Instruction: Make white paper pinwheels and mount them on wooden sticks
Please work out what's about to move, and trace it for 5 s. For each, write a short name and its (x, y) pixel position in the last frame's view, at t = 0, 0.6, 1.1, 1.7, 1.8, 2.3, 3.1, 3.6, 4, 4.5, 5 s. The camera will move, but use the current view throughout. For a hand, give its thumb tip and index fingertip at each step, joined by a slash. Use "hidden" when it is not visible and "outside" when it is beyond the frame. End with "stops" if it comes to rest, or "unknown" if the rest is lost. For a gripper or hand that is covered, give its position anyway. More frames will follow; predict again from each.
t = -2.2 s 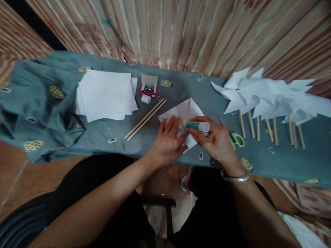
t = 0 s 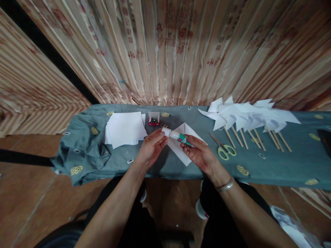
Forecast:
green and white glue stick: (183, 139) (184, 140) (184, 144) (180, 154) (179, 155) (160, 142) (150, 139) stops
white glue stick cap: (166, 132) (167, 138) (170, 142) (169, 156) (169, 157) (149, 147) (141, 146) stops
white slit paper square for a pinwheel: (185, 145) (185, 145) (185, 145) (185, 145) (185, 145) (185, 145) (188, 142) (187, 139) stops
left hand: (166, 133)/(165, 131) (171, 143)/(170, 134) (171, 146)/(173, 140) (173, 159)/(176, 153) (173, 160)/(175, 154) (154, 149)/(152, 143) (177, 159)/(183, 152) (182, 157)/(183, 153) (183, 151)/(184, 152) (183, 147)/(182, 151) (182, 146)/(181, 149)
right hand: (186, 139)/(186, 136) (188, 142)/(187, 137) (184, 145)/(184, 140) (181, 150)/(180, 151) (180, 151)/(178, 152) (197, 139)/(192, 139) (198, 153)/(191, 148) (199, 153)/(191, 148) (191, 151)/(189, 147) (189, 147)/(188, 147) (190, 148)/(186, 146)

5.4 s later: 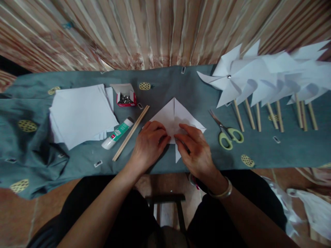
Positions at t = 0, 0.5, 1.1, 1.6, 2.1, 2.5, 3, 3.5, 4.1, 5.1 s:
white slit paper square for a pinwheel: (174, 127) (174, 127) (173, 127) (173, 127) (174, 136) (169, 140) stops
left hand: (169, 136)/(167, 139) (168, 135)/(167, 139) (168, 135)/(167, 136) (171, 141)/(171, 141) (169, 142)/(168, 140) (175, 162)/(173, 156) (171, 166)/(173, 164) (169, 168)/(171, 163) (168, 170)/(174, 162) (168, 169)/(173, 161)
right hand: (180, 141)/(172, 137) (181, 139)/(171, 133) (179, 138)/(169, 131) (182, 136)/(171, 128) (194, 130)/(191, 119) (194, 145)/(186, 139) (194, 150)/(181, 147) (179, 151)/(178, 150) (175, 148)/(173, 150) (173, 146)/(173, 147)

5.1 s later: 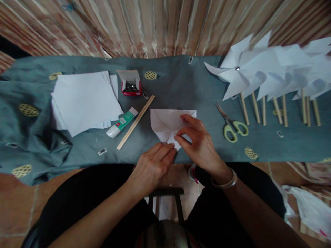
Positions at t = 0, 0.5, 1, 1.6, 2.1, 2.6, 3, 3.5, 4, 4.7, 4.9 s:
white slit paper square for a pinwheel: (172, 128) (172, 128) (172, 128) (172, 129) (175, 128) (179, 133) (178, 131) (175, 129) (176, 130) (174, 127) (173, 126)
left hand: (172, 159)/(178, 151) (172, 159)/(177, 151) (173, 159)/(177, 151) (174, 158)/(177, 153) (168, 152)/(173, 147) (170, 148)/(179, 140) (181, 154)/(183, 150) (167, 150)/(170, 148) (170, 153)/(172, 149) (169, 153)/(172, 147) (169, 152)/(172, 145)
right hand: (178, 136)/(177, 138) (178, 135)/(177, 137) (178, 138)/(171, 137) (182, 137)/(172, 135) (194, 120)/(185, 115) (207, 134)/(199, 127) (206, 137)/(193, 130) (193, 154)/(185, 143) (186, 145)/(183, 145) (179, 135)/(179, 137) (179, 134)/(179, 136)

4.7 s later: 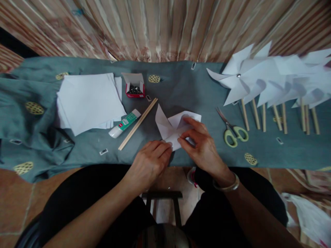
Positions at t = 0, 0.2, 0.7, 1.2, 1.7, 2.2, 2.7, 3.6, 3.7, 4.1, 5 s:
white slit paper square for a pinwheel: (175, 130) (175, 129) (175, 129) (175, 129) (175, 130) (174, 129) (173, 129) (178, 126) (179, 126) (181, 128) (176, 139)
left hand: (170, 155)/(173, 150) (170, 154)/(174, 147) (172, 156)/(176, 149) (172, 156)/(177, 149) (173, 157)/(176, 151) (172, 157)/(176, 151) (171, 155)/(175, 149) (172, 151)/(175, 145) (171, 150)/(174, 143) (166, 146)/(172, 140) (174, 160)/(173, 158)
right hand: (181, 138)/(180, 140) (181, 137)/(180, 139) (180, 137)/(179, 139) (179, 137)/(180, 138) (180, 137)/(178, 138) (179, 138)/(173, 135) (181, 141)/(170, 133) (193, 134)/(180, 127) (194, 130)/(182, 123) (196, 120)/(192, 105) (202, 151)/(190, 144)

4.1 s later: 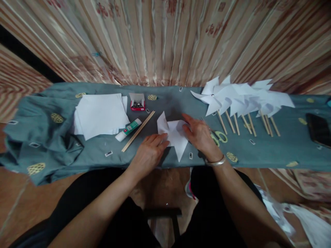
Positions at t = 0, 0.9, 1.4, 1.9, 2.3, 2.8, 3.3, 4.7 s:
white slit paper square for a pinwheel: (174, 133) (170, 140) (167, 138) stops
left hand: (162, 148)/(167, 143) (169, 159)/(169, 158) (167, 159)/(169, 159) (167, 159)/(171, 154) (167, 160)/(169, 157) (167, 160)/(168, 160) stops
right hand: (185, 126)/(181, 116) (191, 149)/(181, 144) (177, 149)/(175, 149) (172, 144)/(169, 145) (171, 143)/(170, 145) (170, 142)/(170, 143) (170, 143)/(168, 143) (170, 145)/(165, 143)

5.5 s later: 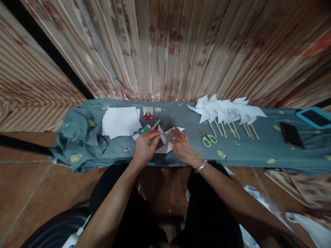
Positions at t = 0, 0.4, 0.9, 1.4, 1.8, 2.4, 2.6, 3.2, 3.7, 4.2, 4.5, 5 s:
white slit paper square for a pinwheel: (168, 141) (168, 140) (168, 139) (168, 138) (169, 137) (168, 131) (166, 130) (166, 129) (167, 129) (169, 129) stops
left hand: (159, 136)/(162, 135) (153, 156)/(157, 155) (150, 148)/(147, 142) (165, 133)/(168, 134) (167, 132)/(170, 132) (171, 134)/(169, 129) (171, 133)/(167, 128) (170, 130)/(166, 128) stops
right hand: (173, 146)/(169, 142) (174, 150)/(169, 143) (174, 145)/(169, 144) (175, 143)/(168, 142) (176, 142)/(169, 139) (176, 140)/(169, 133) (172, 143)/(167, 132) (169, 146)/(167, 131) (167, 146)/(169, 130) (167, 145)/(170, 131) (168, 144)/(170, 131) (183, 134)/(188, 120)

